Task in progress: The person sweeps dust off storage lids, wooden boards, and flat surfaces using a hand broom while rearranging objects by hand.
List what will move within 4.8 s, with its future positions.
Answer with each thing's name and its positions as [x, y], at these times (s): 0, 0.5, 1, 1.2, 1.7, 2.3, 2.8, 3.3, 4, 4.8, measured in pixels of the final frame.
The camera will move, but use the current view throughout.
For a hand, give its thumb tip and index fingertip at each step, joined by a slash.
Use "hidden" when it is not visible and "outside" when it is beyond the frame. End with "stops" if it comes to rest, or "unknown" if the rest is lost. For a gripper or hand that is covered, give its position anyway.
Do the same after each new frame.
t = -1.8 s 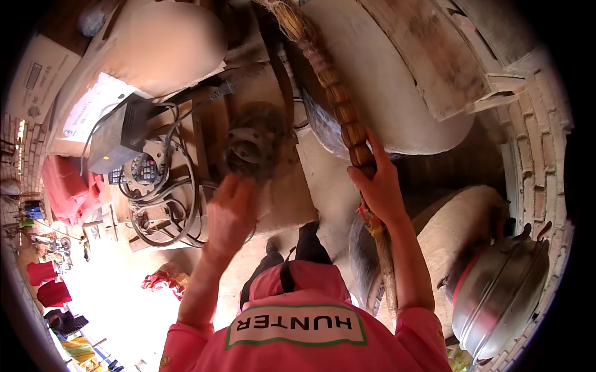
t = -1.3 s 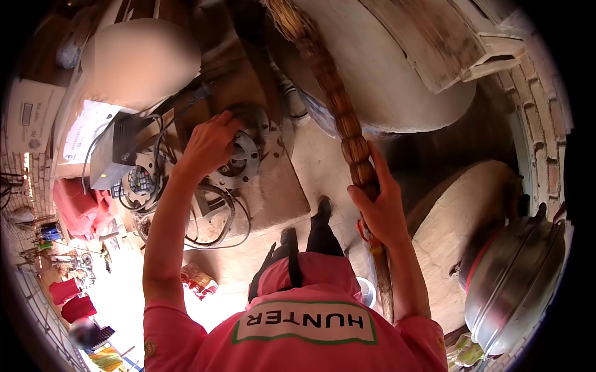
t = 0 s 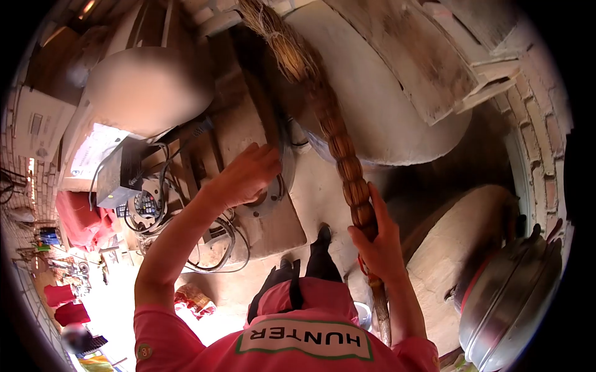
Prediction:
straw hand broom: [339, 144] [335, 126] [319, 97] [333, 112] [334, 66] [286, 267] outside [281, 169] outside [309, 268]
stack of metal flange rings: [261, 188] [252, 196] [179, 231] [169, 244] [147, 256] [144, 285] [138, 316] [164, 346] [170, 332] [182, 333]
left hand: [260, 182]/[276, 166] [254, 183]/[261, 171] [166, 235]/[156, 213] [154, 250]/[143, 231] [137, 259]/[126, 245] [135, 284]/[124, 275] [131, 316]/[122, 311] [155, 348]/[149, 341] [162, 330]/[156, 327] [175, 335]/[169, 331]
right hand: [355, 228]/[374, 184] [366, 198]/[377, 150] [361, 137]/[346, 94] [404, 173]/[380, 118] [446, 163]/[414, 81] [364, 344]/[313, 321] unknown

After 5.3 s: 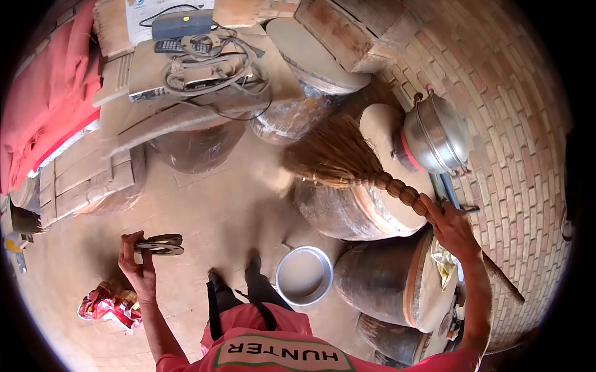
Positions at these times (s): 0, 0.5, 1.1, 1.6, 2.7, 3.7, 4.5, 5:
straw hand broom: [395, 188] [377, 127] [308, 266] [275, 281] [269, 244] [237, 234] [230, 225] [250, 221]
stack of metal flange rings: [159, 245] [160, 324] [180, 325] [135, 337] [136, 247] [88, 178] [90, 145] [90, 145]
left hand: [146, 251]/[142, 234] [147, 328]/[139, 319] [166, 331]/[162, 324] [134, 333]/[131, 327] [123, 245]/[128, 244] [75, 185]/[78, 181] [87, 161]/[89, 165] [125, 74]/[125, 72]
right hand: [439, 221]/[428, 194] [398, 170]/[398, 142] [328, 297]/[333, 278] [290, 319]/[296, 307] [284, 284]/[288, 272] [246, 280]/[253, 276] [225, 272]/[237, 267] [249, 261]/[256, 257]

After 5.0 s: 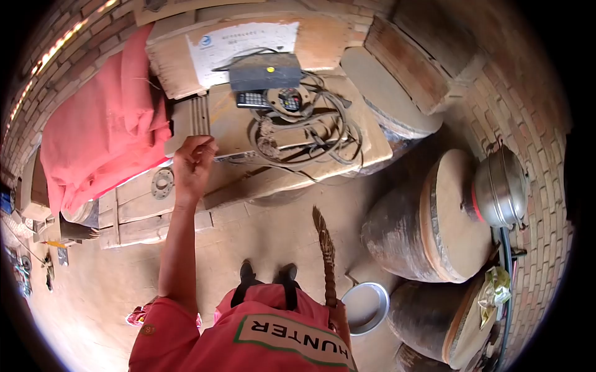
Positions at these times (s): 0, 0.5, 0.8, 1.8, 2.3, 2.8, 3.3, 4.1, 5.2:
straw hand broom: [329, 270] [368, 253] [385, 243] [428, 159] [376, 69] [382, 53] [417, 40] [401, 52] [380, 55]
left hand: [212, 146]/[212, 142] [192, 183]/[192, 175] [211, 198]/[215, 189] [221, 142]/[226, 140] [413, 151]/[392, 107] [407, 80]/[409, 74] [458, 25]/[434, 14] [401, 18]/[388, 5] [372, 35]/[366, 33]
right hand: [324, 306]/[329, 301] [353, 299]/[362, 291] [368, 292]/[375, 284] [425, 206]/[419, 204] [373, 72]/[369, 74] [364, 54]/[361, 55] [381, 42]/[374, 38] [370, 48]/[367, 47] [363, 54]/[356, 54]

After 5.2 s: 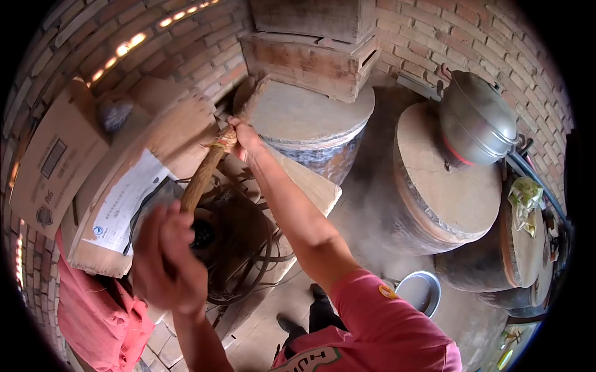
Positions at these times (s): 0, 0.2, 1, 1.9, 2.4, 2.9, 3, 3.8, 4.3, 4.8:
straw hand broom: [233, 132] [271, 159] [219, 117] [284, 208] [316, 250] [353, 285] [379, 238] [416, 132] [446, 158] [406, 129]
left hand: [147, 232]/[149, 210] [57, 188]/[68, 171] [78, 303]/[84, 311] unknown
right hand: [232, 118]/[226, 123] [272, 147]/[265, 148] [214, 115]/[205, 118] unknown

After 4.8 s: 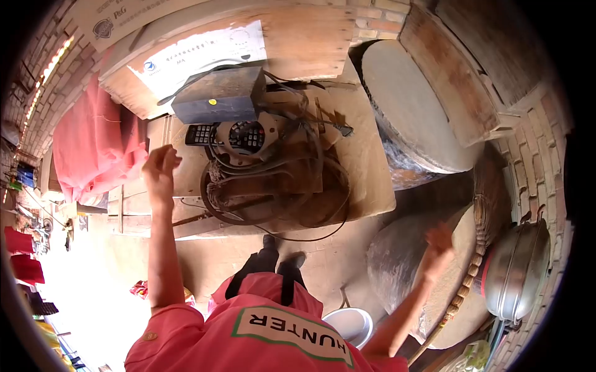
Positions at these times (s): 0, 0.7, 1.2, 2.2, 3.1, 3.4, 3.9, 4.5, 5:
dusty black electronic box with cord: [219, 96] [219, 95] [220, 67] [524, 145] [425, 91] [430, 103] stops
flat cardboard box holding remotes, a ring and cables: [253, 156] [253, 156] [253, 156] [253, 156] [253, 156] [253, 156] [242, 148] [238, 153] [284, 151]
left hand: [173, 150]/[173, 146] [169, 99]/[182, 95] [139, 72]/[162, 54] [177, 145]/[177, 134] [169, 199]/[173, 176] [175, 169]/[171, 168] [163, 150]/[170, 156] [168, 138]/[167, 159] [199, 126]/[192, 143]
right hand: [435, 237]/[441, 227] [245, 85]/[255, 95] [283, 84]/[280, 71] [536, 201]/[528, 185] [435, 99]/[432, 98] [442, 113]/[443, 118] [319, 133]/[319, 137] [305, 128]/[317, 148] [386, 146]/[381, 160]

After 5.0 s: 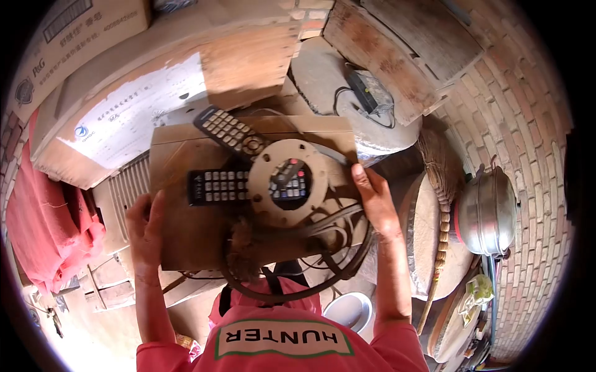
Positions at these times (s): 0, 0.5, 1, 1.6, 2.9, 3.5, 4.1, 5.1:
dusty black electronic box with cord: [369, 91] [369, 91] [369, 91] [369, 91] [386, 94] [368, 104] [366, 108] [345, 60]
flat cardboard box holding remotes, a ring and cables: [253, 191] [363, 148] [352, 136] [348, 136] [352, 144] [345, 152] [338, 144] [337, 89]
left hand: [161, 195]/[159, 214] [322, 115]/[303, 122] [331, 75]/[315, 86] [357, 67]/[346, 64] [389, 70]/[376, 77] [361, 72]/[348, 88] [334, 116]/[315, 120] [317, 55]/[312, 67]
right hand: [356, 165]/[349, 174] [438, 154]/[431, 171] [407, 160]/[399, 168] [396, 157]/[391, 164] [395, 156]/[391, 162] [394, 158]/[386, 167] [397, 156]/[386, 159] [374, 99]/[369, 110]

